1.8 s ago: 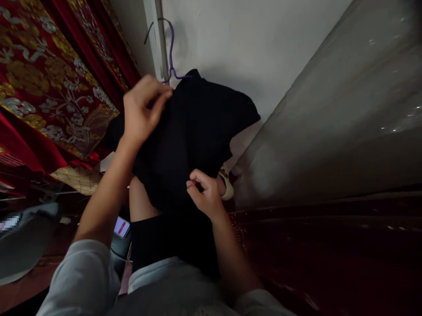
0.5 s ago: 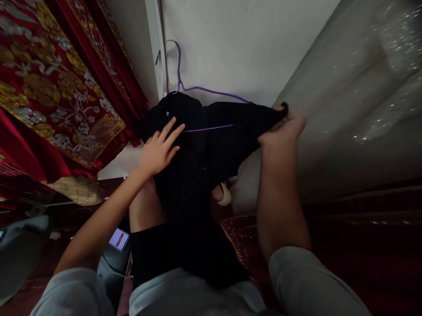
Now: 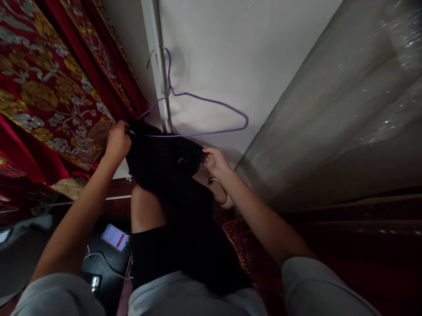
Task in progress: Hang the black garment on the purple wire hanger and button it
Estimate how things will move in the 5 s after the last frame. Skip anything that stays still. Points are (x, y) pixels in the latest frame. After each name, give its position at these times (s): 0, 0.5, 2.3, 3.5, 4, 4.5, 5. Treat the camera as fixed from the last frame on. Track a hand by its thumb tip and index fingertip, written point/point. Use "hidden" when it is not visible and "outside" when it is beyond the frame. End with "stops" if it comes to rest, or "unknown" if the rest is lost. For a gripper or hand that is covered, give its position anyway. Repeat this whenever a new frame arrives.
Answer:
black garment: (168, 171) (169, 187) (183, 172) (189, 163) (184, 158) (200, 148) (147, 212)
purple wire hanger: (179, 107) (179, 107) (179, 107) (167, 96) (164, 95) (184, 57) (125, 166)
left hand: (131, 130)/(132, 129) (164, 156)/(170, 147) (131, 161)/(126, 167) (123, 124)/(129, 115) (141, 104)/(141, 101) (155, 96)/(161, 81) (128, 171)/(132, 180)
right hand: (202, 150)/(203, 149) (154, 176)/(153, 172) (203, 128)/(216, 136) (235, 106)/(236, 121) unknown

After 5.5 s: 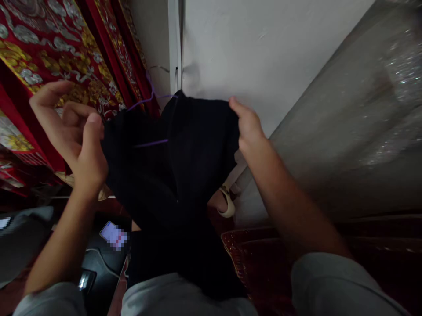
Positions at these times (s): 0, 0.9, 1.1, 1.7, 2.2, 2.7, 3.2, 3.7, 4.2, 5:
black garment: (175, 162) (189, 160) (188, 160) (190, 161) (193, 158) (195, 156) (203, 163) (193, 168) (189, 169) (205, 160)
purple wire hanger: (154, 104) (184, 112) stops
left hand: (100, 114)/(79, 93) (182, 197)/(167, 186) (179, 196)/(172, 194) (184, 202)/(186, 195) (191, 196)/(195, 195) (195, 185)/(196, 188) (170, 114)/(170, 116) (181, 132)/(181, 133) (172, 139)/(175, 140) (191, 154)/(192, 144)
right hand: (228, 94)/(222, 103) (185, 204)/(187, 195) (184, 207)/(184, 197) (183, 206)/(179, 201) (192, 202)/(190, 201) (198, 199)/(198, 203) (191, 205)/(188, 203) (180, 130)/(183, 136) (181, 129)/(181, 135) (296, 91)/(286, 99)

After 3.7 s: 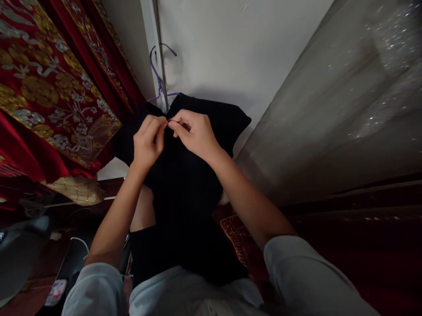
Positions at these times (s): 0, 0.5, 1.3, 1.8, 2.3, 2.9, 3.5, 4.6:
black garment: (183, 162) (180, 163) (196, 152) (170, 164) (159, 187) (165, 191) (180, 181) (186, 180)
left hand: (166, 125)/(167, 126) (158, 134)/(163, 135) (181, 148)/(181, 137) (126, 129)/(130, 124) (113, 142)/(109, 126) (150, 172)/(157, 151) (154, 181)/(151, 184) (169, 208)/(171, 199)
right hand: (165, 123)/(169, 129) (167, 122)/(168, 129) (281, 69)/(272, 79) (214, 131)/(213, 131) (173, 160)/(174, 154) (151, 183)/(151, 176) (189, 142)/(188, 148) (184, 108)/(190, 118)

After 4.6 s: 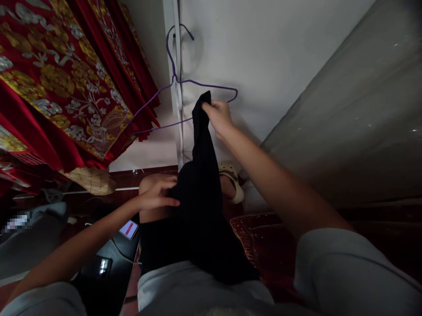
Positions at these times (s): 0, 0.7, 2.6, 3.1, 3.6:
black garment: (200, 176) (187, 172) (204, 158) (194, 149) (192, 145)
purple wire hanger: (178, 97) (178, 97) (181, 84) (174, 82) (139, 92)
left hand: (181, 203)/(183, 194) (138, 165)/(140, 166) (146, 105)/(152, 103) (140, 110)/(140, 112) (136, 108)/(140, 106)
right hand: (201, 98)/(206, 109) (216, 115)/(237, 121) unknown

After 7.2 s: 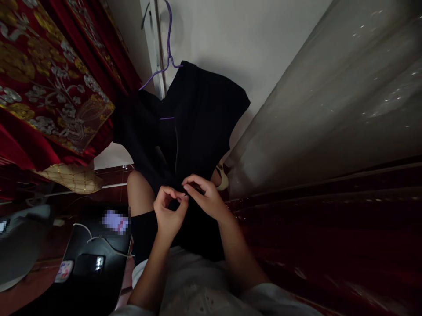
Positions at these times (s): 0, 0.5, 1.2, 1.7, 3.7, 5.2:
black garment: (181, 133) (181, 133) (181, 133) (176, 143) (184, 166) (193, 142)
left hand: (187, 196)/(176, 199) (184, 195)/(175, 199) (183, 196)/(176, 197) (198, 214)/(195, 221) (171, 158)/(168, 160) (128, 95)/(130, 88)
right hand: (183, 187)/(182, 187) (181, 186)/(180, 183) (184, 184)/(185, 188) (181, 81)/(184, 92) (184, 125)/(183, 127) unknown

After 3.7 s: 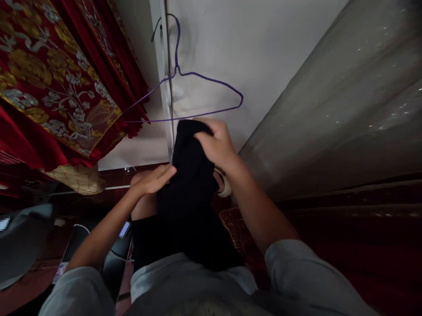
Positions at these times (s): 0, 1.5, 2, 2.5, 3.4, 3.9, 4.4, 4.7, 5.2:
black garment: (188, 171) (197, 147) (193, 140) (201, 125) (163, 163) (180, 143) (187, 148) (179, 142) (175, 142)
purple wire hanger: (179, 88) (175, 78) (175, 76) (193, 21) (138, 97) (167, 84) stops
left hand: (175, 163)/(172, 164) (135, 101)/(138, 94) (137, 105)/(138, 109) (133, 60)/(141, 45) (90, 113)/(92, 94) (161, 151)/(168, 131) (173, 185)/(175, 183) (176, 186)/(157, 161) (180, 186)/(162, 168)

